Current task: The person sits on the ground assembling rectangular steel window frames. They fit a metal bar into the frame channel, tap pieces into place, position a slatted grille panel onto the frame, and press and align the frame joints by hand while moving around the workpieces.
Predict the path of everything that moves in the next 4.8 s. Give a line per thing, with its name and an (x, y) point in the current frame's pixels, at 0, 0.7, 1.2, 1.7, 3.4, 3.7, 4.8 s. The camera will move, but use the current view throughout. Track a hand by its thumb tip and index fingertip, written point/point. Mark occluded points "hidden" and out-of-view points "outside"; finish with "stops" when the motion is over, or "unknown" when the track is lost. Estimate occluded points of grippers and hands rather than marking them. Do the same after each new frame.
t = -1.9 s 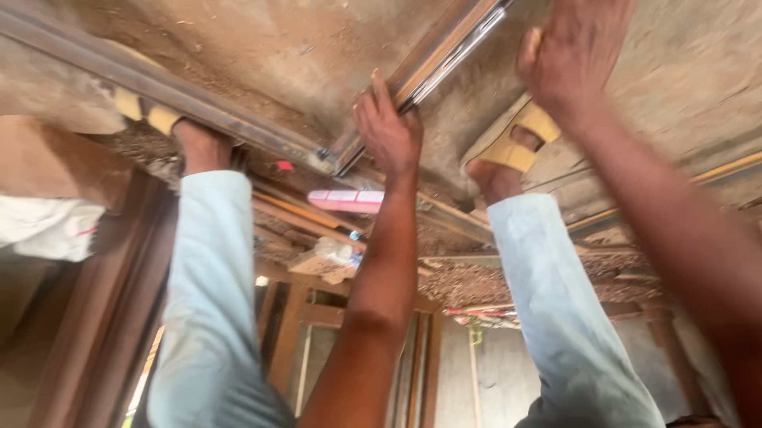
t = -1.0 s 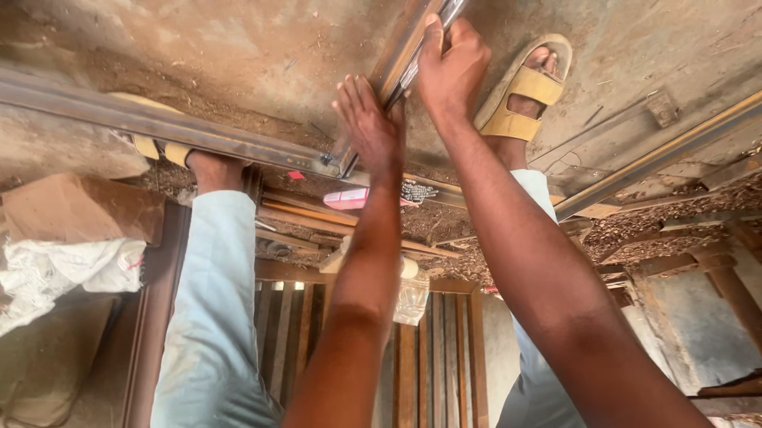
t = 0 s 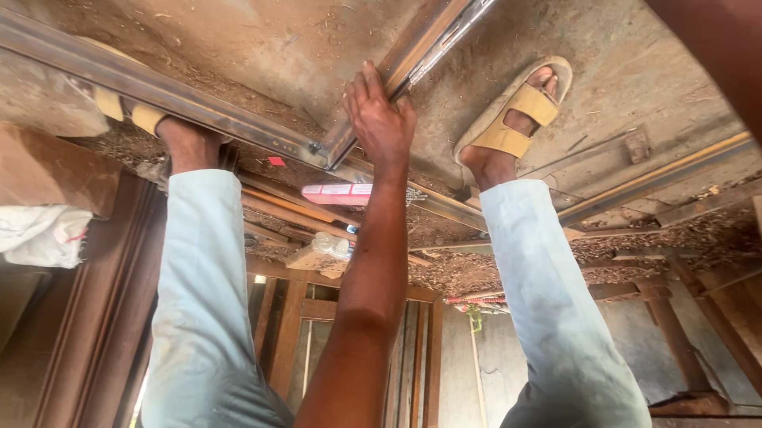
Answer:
short shiny metal hinge bar: (448, 42) (463, 20) (468, 20) (469, 19) (452, 35) (470, 11) (467, 12)
left hand: (401, 102)/(364, 63) (453, 60)/(441, 41) (443, 63)/(442, 57) (463, 51)/(425, 9) (435, 78)/(418, 67) (422, 67)/(401, 11) (432, 106)/(395, 53)

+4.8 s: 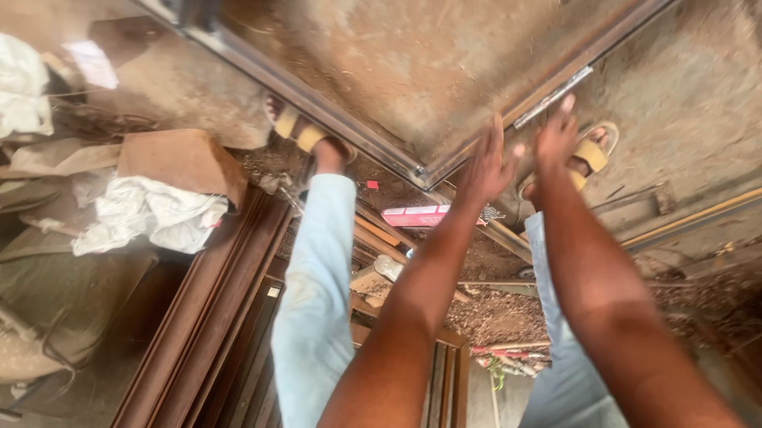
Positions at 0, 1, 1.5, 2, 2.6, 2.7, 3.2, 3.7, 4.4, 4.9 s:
left hand: (524, 148)/(497, 112) (277, 261)/(332, 217) (187, 266)/(213, 201) outside (228, 398)/(227, 367) (257, 415)/(253, 381) (366, 372)/(344, 340) unknown
right hand: (573, 91)/(549, 113) (275, 155)/(283, 151) (141, 348)/(205, 277) outside (748, 351)/(731, 342) (747, 353)/(727, 330) outside outside unknown

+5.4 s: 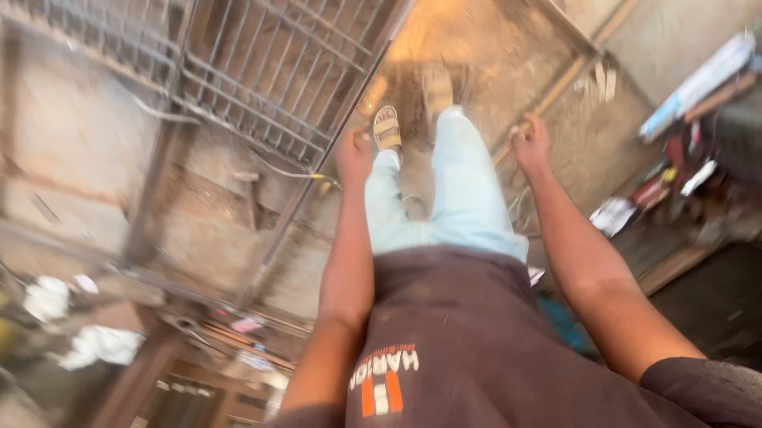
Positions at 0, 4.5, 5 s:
left hand: (367, 135)/(361, 127) (385, 50)/(373, 36) (395, 46)/(373, 33)
right hand: (511, 124)/(525, 106) (388, 35)/(384, 25) (392, 23)/(389, 21)

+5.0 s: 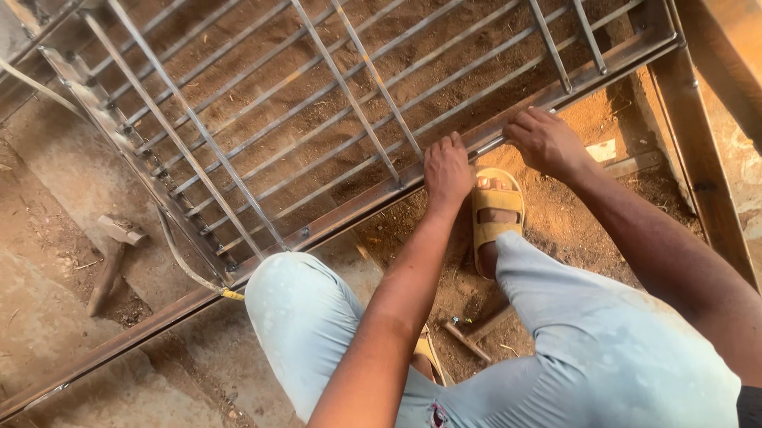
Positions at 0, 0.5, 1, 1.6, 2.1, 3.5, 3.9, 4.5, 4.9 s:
steel frame with slatted grille: (179, 155) (179, 155) (179, 155) (179, 155) (179, 155) (185, 147) (220, 111) (239, 104) (233, 110)
left hand: (472, 164)/(450, 132) (482, 153)/(481, 144) (482, 147)/(483, 146) (478, 145)/(480, 149) (481, 149)/(475, 140) (484, 154)/(457, 121) (484, 163)/(456, 138) (481, 166)/(450, 150) (481, 168)/(449, 149)
right hand: (498, 132)/(494, 127) (508, 131)/(495, 123) (523, 113)/(523, 110) (531, 119)/(532, 116) (531, 112)/(519, 107) outside outside outside outside

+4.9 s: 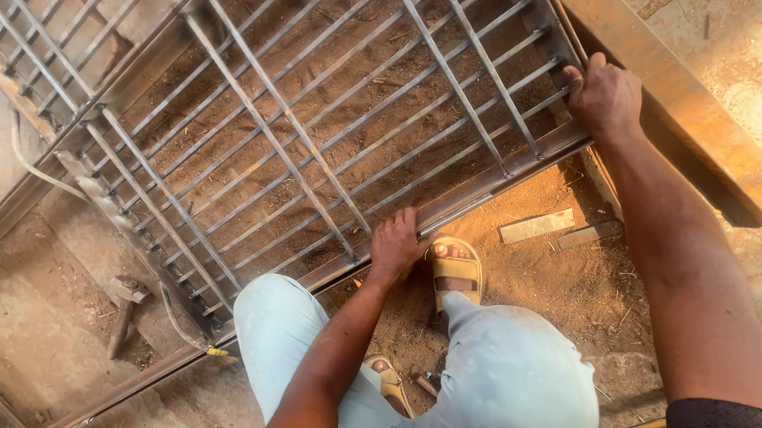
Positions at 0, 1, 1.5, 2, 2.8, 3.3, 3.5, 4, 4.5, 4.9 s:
steel frame with slatted grille: (190, 214) (189, 216) (188, 213) (184, 215) (186, 217) (138, 247) stops
left hand: (439, 236)/(410, 217) (438, 235)/(411, 219) (442, 237)/(412, 217) (444, 232)/(415, 210) (424, 229)/(400, 193) outside/(368, 414) outside outside outside outside
right hand: (557, 57)/(592, 74) (559, 60)/(590, 75) (558, 56)/(590, 72) (560, 52)/(589, 70) (482, 71)/(505, 46) (385, 375)/(406, 355) outside outside outside outside

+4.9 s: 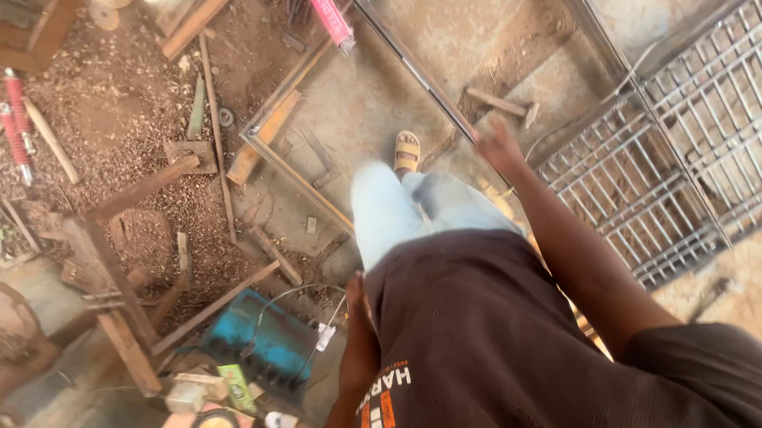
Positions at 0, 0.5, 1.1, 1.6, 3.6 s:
left hand: (355, 263)/(359, 267) (269, 92)/(272, 104) outside outside outside
right hand: (475, 137)/(490, 119) (494, 87)/(519, 87) (528, 4)/(539, 16) outside unknown

